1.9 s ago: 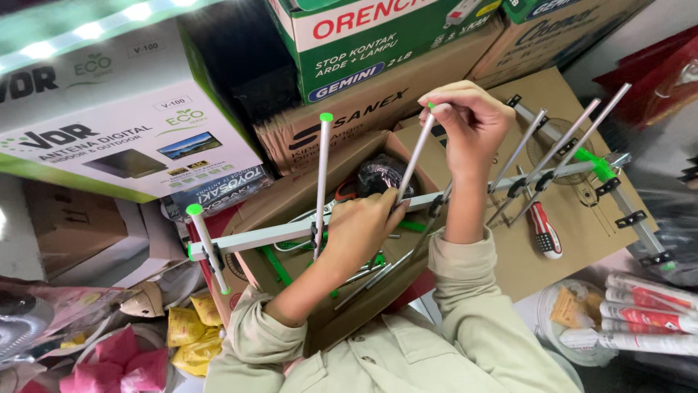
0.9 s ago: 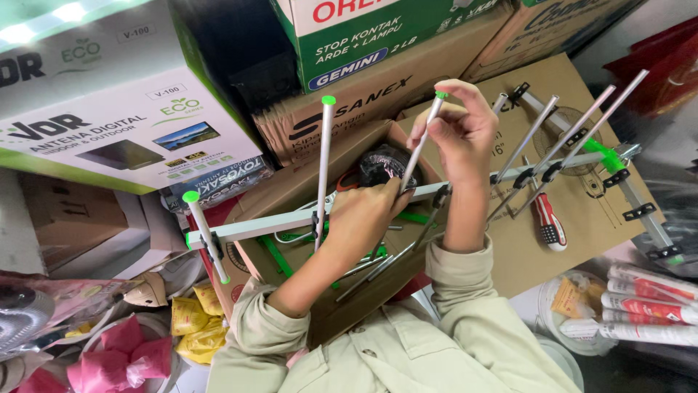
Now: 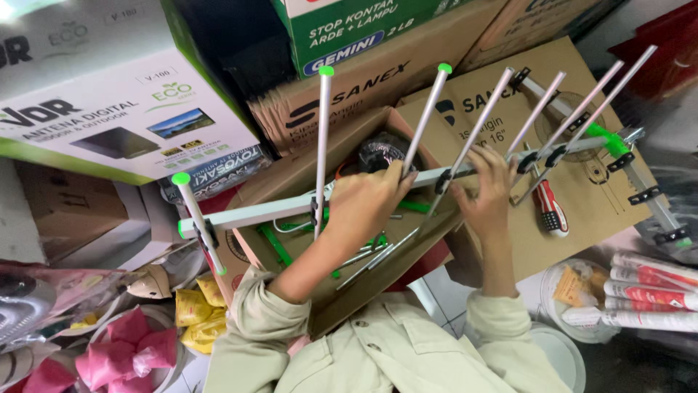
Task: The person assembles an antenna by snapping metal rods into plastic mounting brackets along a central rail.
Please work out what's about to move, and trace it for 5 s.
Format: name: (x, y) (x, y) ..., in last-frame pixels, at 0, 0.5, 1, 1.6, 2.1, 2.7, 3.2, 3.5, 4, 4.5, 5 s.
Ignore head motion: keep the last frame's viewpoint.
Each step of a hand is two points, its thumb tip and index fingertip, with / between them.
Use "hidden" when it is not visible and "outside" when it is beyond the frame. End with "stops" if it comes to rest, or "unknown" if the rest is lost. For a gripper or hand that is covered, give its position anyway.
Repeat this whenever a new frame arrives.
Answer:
silver antenna rail with cross rods: (443, 177) (451, 172) (445, 174) (438, 189) (436, 196) (432, 192) (446, 186) (442, 191) (447, 191) (466, 187) (463, 180)
left hand: (415, 178)/(394, 180) (418, 186)/(387, 178) (399, 181)/(373, 178) (388, 192)/(367, 192) (387, 193)/(364, 200) (381, 193)/(361, 200) (403, 221)/(413, 188) (381, 235)/(389, 232) (390, 225)/(397, 224) (409, 213)/(408, 209) (407, 206)/(409, 202)
right hand: (452, 181)/(469, 155) (456, 172)/(464, 157) (454, 180)/(470, 167) (454, 195)/(462, 178) (437, 273)/(440, 243) (437, 268)/(455, 239) (445, 258)/(454, 230) (444, 258)/(449, 231) (416, 301)/(407, 302) (409, 271)/(390, 251) (379, 227)/(368, 216)

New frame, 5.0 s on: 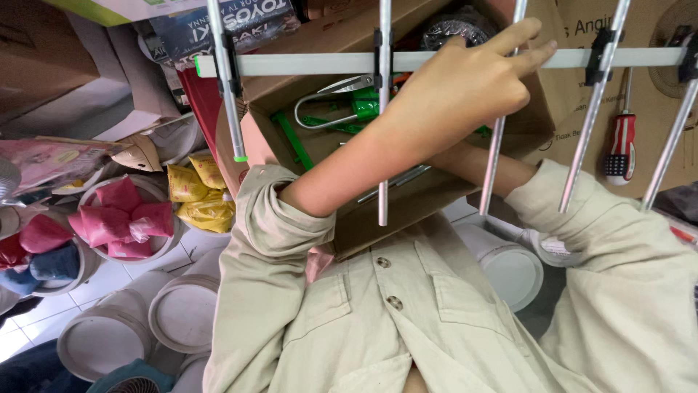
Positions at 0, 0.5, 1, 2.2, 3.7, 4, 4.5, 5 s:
silver antenna rail with cross rods: (600, 58) (592, 66) (589, 67) (593, 65) (594, 64) (597, 64) (599, 65) (592, 71)
left hand: (491, 92)/(496, 88) (486, 95)/(489, 96) (484, 98)/(483, 100) (480, 107)/(481, 106) (475, 117)/(474, 109) (479, 111)/(480, 110) (476, 116)/(485, 114) (465, 119)/(479, 118)
right hand: (418, 129)/(407, 114) (433, 97)/(427, 77) (430, 98)/(426, 76) (399, 121)/(396, 99) (446, 220)/(467, 211) (448, 220)/(467, 214) (455, 221)/(474, 214) (455, 223)/(456, 199)

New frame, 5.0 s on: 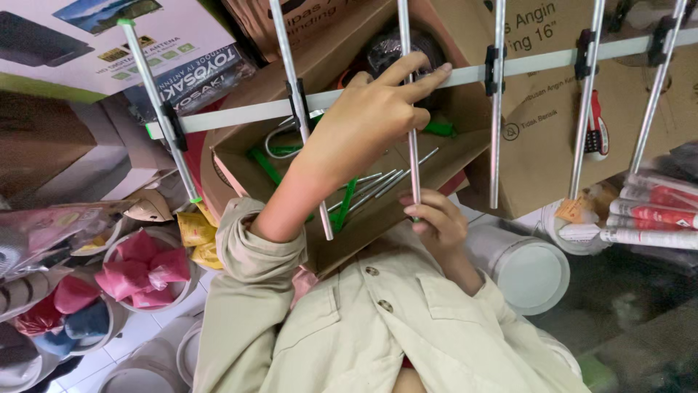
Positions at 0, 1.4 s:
left hand: (396, 131)/(408, 129) (412, 140)/(416, 130)
right hand: (411, 227)/(411, 204) (367, 122)/(363, 103)

